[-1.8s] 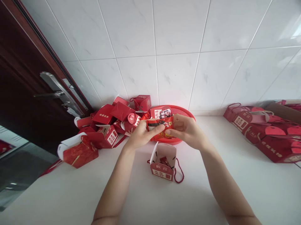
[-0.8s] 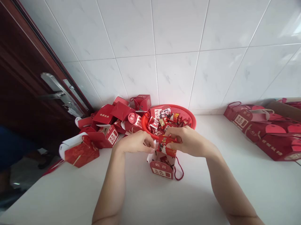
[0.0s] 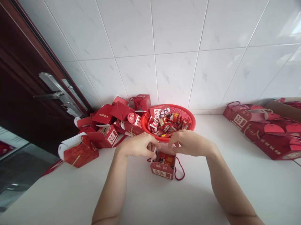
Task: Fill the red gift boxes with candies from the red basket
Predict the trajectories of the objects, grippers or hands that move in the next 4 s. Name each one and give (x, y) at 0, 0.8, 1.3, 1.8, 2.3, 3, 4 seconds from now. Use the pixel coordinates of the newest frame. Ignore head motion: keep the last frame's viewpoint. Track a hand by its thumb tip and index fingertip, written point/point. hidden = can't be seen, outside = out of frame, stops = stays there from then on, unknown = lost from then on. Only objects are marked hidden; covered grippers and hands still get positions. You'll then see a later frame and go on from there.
red gift box with cord handles: (163, 164) (167, 168) (169, 169) (169, 168) (169, 169) (168, 165) (185, 161)
left hand: (155, 157)/(159, 153) (164, 165)/(165, 164) (167, 168)/(166, 165) (170, 159)/(167, 147) (165, 159)/(168, 159) (166, 162)/(165, 153) (192, 142)/(194, 129)
right hand: (173, 149)/(171, 152) (172, 159)/(171, 154) (168, 162)/(164, 155) (178, 164)/(177, 163) (175, 168)/(174, 165) (181, 160)/(186, 167) (178, 141)/(188, 148)

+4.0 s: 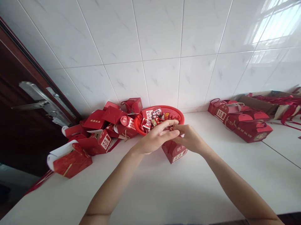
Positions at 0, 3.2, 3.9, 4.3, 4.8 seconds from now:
red gift box with cord handles: (174, 149) hidden hidden (262, 143) (262, 143)
red gift box with cord handles: (97, 142) (97, 142) (124, 158) (162, 156) (161, 159)
hexagonal red floral gift box: (71, 161) hidden (66, 165) stops
right hand: (168, 135)/(178, 139) (160, 179)/(157, 183) (159, 155)/(158, 157) (162, 146)/(161, 150) (177, 153)/(170, 149)

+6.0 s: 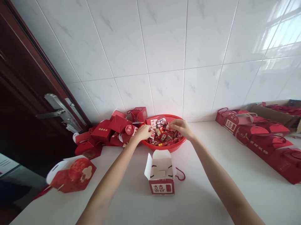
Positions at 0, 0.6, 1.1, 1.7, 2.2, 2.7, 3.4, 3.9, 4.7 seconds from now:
handful of wrapped candies: hidden (167, 127) (170, 125) (171, 124) (170, 125) (168, 126) (173, 127) stops
left hand: (152, 132)/(153, 131) (156, 131)/(156, 125) (160, 128)/(162, 127) (152, 142)/(157, 136) (159, 126)/(158, 125) (164, 127)/(165, 123) (155, 140)/(156, 138) (158, 143)/(162, 135) (159, 139)/(166, 138)

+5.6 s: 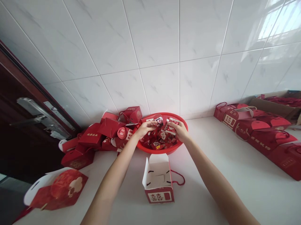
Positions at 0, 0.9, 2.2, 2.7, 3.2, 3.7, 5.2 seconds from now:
handful of wrapped candies: (170, 127) (171, 126) (174, 124) (174, 124) (174, 125) (172, 125) (155, 159)
left hand: (157, 129)/(158, 123) (155, 129)/(155, 126) (167, 142)/(169, 139) (167, 130)/(163, 132) (161, 126)/(159, 128) (162, 128)/(162, 128) (148, 162)/(151, 166)
right hand: (166, 121)/(167, 123) (167, 121)/(168, 123) (171, 119)/(172, 119) (171, 118)/(173, 120) (170, 119)/(172, 120) (169, 121)/(170, 121) (156, 161)/(154, 165)

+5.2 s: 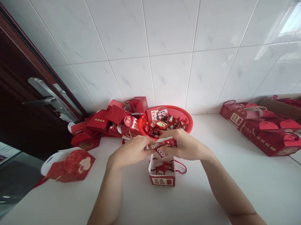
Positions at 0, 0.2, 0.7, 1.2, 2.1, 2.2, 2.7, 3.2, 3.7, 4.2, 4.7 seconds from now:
red gift box with cord handles: (162, 172) (162, 172) (162, 168) (161, 166) (163, 170) (164, 167) (166, 169) (165, 168) (166, 169) (166, 172) (171, 174)
handful of wrapped candies: (164, 146) (165, 144) (162, 143) (165, 168) (165, 168) (165, 168) (165, 168) (165, 168) hidden hidden hidden
left hand: (154, 149)/(156, 153) (153, 151)/(152, 157) (152, 150)/(149, 154) (152, 149)/(156, 149) (158, 151)/(161, 152) (160, 152)/(162, 149) (160, 162)/(163, 150) (153, 167)/(163, 140) (159, 182)/(161, 167) (163, 171)/(163, 157) (169, 176)/(173, 159)
right hand: (163, 148)/(161, 151) (161, 147)/(161, 152) (153, 146)/(153, 147) (162, 142)/(162, 144) (181, 171)/(173, 159) (181, 168)/(173, 156) (179, 164)/(172, 163) (180, 166)/(176, 154) (175, 159)/(174, 154) (172, 165)/(171, 164) (178, 159)/(175, 157)

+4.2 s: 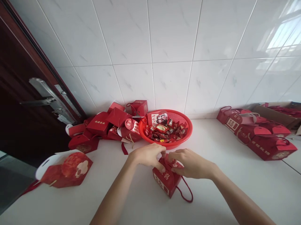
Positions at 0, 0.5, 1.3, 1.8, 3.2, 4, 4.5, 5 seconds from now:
red gift box with cord handles: (167, 176) (172, 178) (178, 162) (185, 162) (186, 159) (180, 174) (181, 165) (181, 166)
left hand: (165, 175)/(164, 161) (171, 180)/(174, 163) (174, 160)/(171, 152) (176, 138)/(177, 129) (186, 149)/(183, 129) (178, 145)/(182, 145) (179, 145)/(177, 151) (180, 141)/(166, 151)
right hand: (174, 168)/(173, 168) (179, 162)/(177, 160) (196, 150)/(193, 152) (189, 142)/(186, 139) (185, 147)/(185, 148) (179, 155)/(180, 154) (179, 156)/(181, 150) (179, 159)/(181, 151)

